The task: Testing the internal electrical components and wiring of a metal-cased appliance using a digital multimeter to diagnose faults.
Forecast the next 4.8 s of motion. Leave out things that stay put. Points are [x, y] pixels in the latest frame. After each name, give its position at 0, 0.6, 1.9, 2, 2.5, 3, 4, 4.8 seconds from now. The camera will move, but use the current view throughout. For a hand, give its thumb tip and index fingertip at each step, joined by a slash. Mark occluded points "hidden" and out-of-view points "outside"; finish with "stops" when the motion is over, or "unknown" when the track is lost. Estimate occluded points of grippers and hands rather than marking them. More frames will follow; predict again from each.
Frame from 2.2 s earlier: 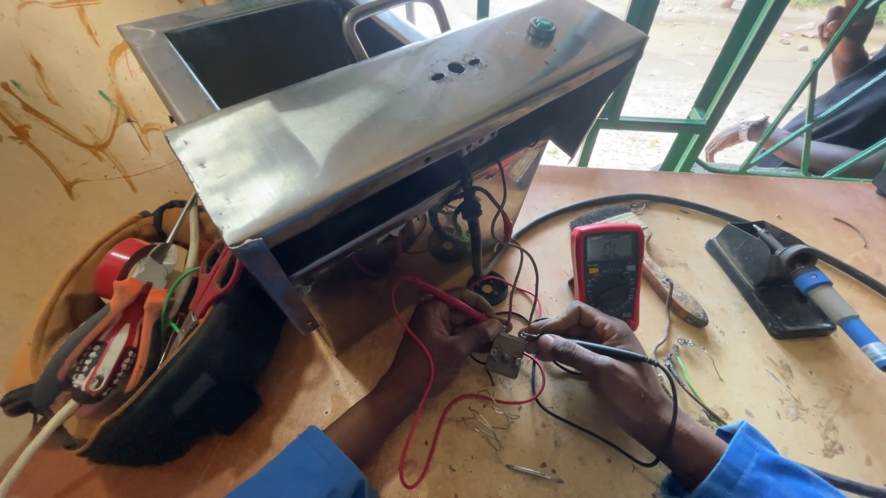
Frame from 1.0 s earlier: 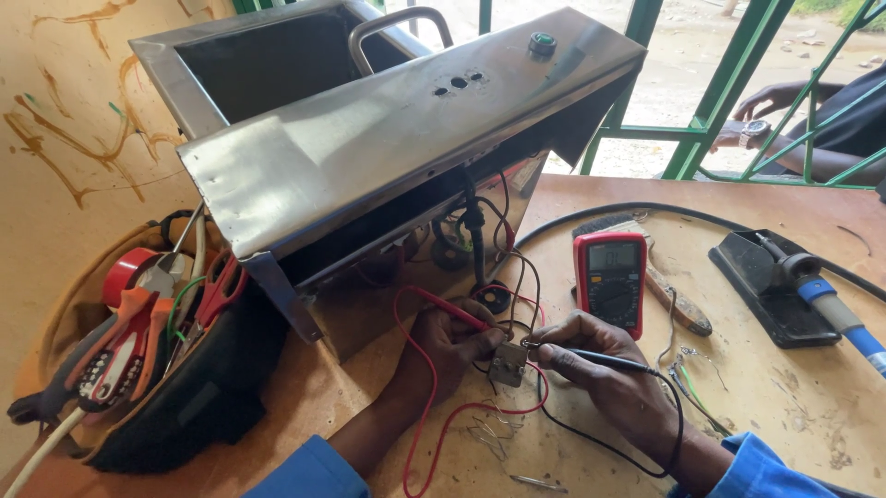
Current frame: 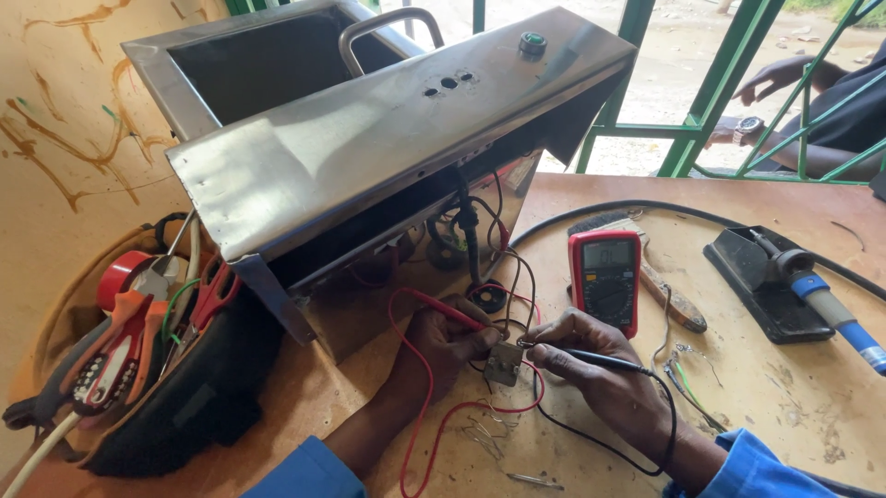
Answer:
black multimeter probe: [591, 357] [592, 357] [601, 378] [600, 397] [543, 406] [529, 426] [527, 418] [595, 356]
right hand: [531, 351]/[528, 346] [532, 351]/[530, 346] [543, 346]/[542, 356] [553, 347]/[543, 351] [494, 372]/[497, 363] [521, 372]/[502, 362] [496, 372]/[504, 362] [539, 344]/[533, 346]

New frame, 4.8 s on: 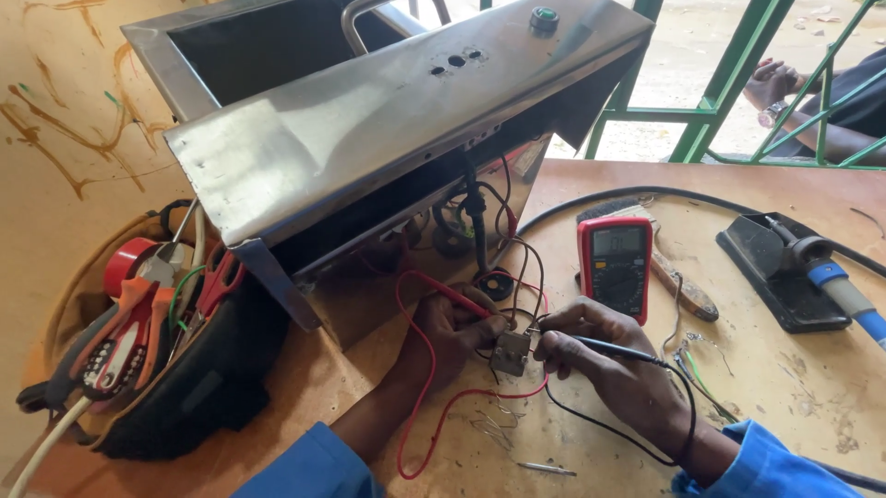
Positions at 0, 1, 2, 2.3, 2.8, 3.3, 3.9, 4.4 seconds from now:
black multimeter probe: [605, 347] [602, 348] [602, 352] [599, 354] [595, 360] [589, 360] [600, 360] [601, 356]
right hand: [548, 334]/[541, 337] [543, 342]/[550, 350] [541, 345]/[555, 351] [544, 345]/[547, 348] [540, 345]/[545, 349] [539, 349]/[543, 350] [541, 350]/[550, 355] [548, 341]/[550, 354]

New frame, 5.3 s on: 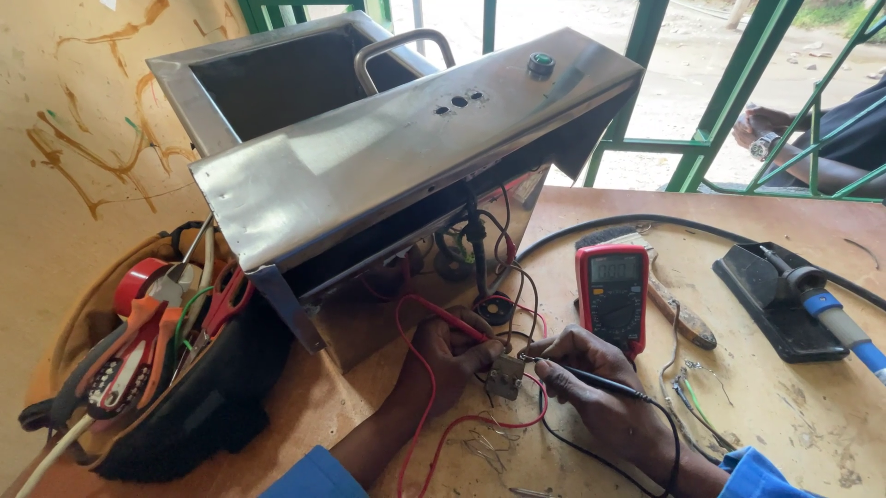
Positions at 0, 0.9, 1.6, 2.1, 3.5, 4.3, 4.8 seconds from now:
black multimeter probe: [594, 379] [590, 379] [590, 380] [581, 382] [590, 384] [590, 385] [568, 382]
right hand: [537, 366]/[543, 373] [539, 366]/[548, 375] [538, 365]/[546, 374] [535, 365]/[542, 369] [536, 367]/[537, 363] [538, 365]/[541, 359] [528, 372]/[525, 355]

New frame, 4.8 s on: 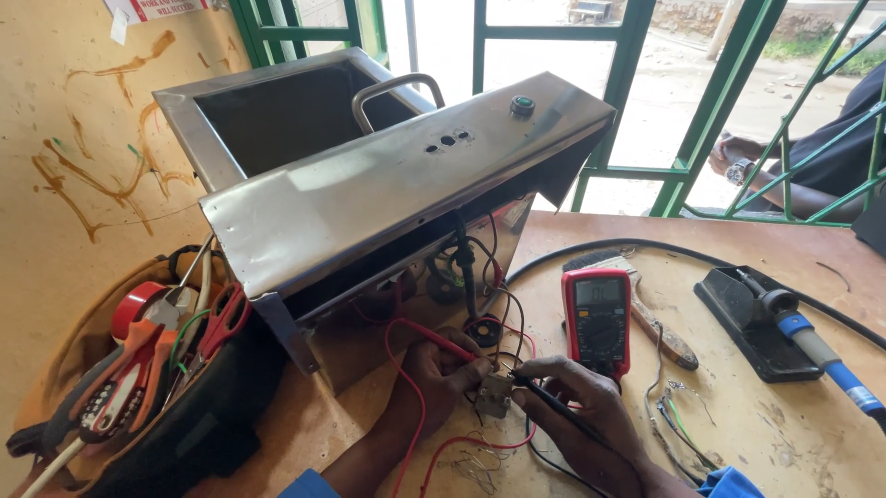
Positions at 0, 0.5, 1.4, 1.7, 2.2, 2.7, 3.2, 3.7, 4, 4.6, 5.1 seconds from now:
black multimeter probe: [555, 404] [583, 380] [570, 381] [571, 380] [571, 379] [573, 380] [570, 380] [570, 378] [572, 380] [575, 382] [588, 377]
right hand: [516, 395]/[513, 377] [540, 373]/[527, 360] [522, 378]/[521, 379] [524, 377]/[522, 377] [527, 375]/[523, 377] [525, 377]/[521, 376] [525, 378]/[521, 379] [527, 377]/[521, 376] [527, 377]/[520, 376] [529, 377]/[522, 379] [545, 365]/[544, 380]

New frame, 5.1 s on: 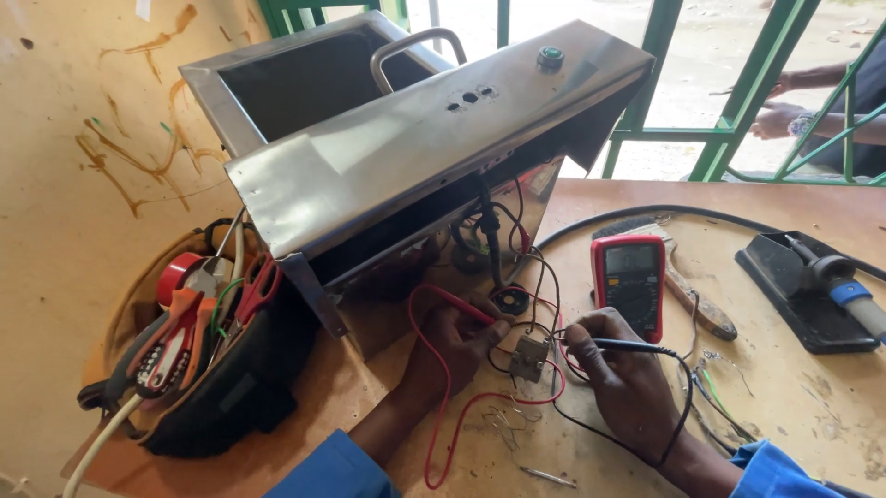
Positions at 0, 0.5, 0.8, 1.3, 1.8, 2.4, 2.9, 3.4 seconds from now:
red multimeter probe: [471, 310] [562, 353] [640, 331] [628, 348] [630, 360] [516, 416] [544, 392] [544, 392]
black multimeter probe: [617, 344] [640, 386] [745, 342] [712, 332] [689, 329] [566, 459] [574, 422] [574, 422]
small square metal thermostat with wires: [527, 358] [527, 358] [527, 358] [544, 353] [535, 331] [525, 302] [536, 302] [602, 289]
left hand: [506, 323]/[497, 322] [566, 353]/[568, 345] [517, 335]/[514, 316] [569, 380]/[530, 342] [538, 355]/[524, 325] [508, 305]/[507, 290] [525, 303]/[519, 286] [580, 286]/[572, 287]
right hand: [573, 331]/[571, 347] [588, 347]/[568, 307] [675, 291]/[631, 315] [653, 294]/[609, 342] [619, 310]/[611, 358] [544, 425]/[538, 414] [593, 452]/[540, 369] [593, 312]/[568, 303]

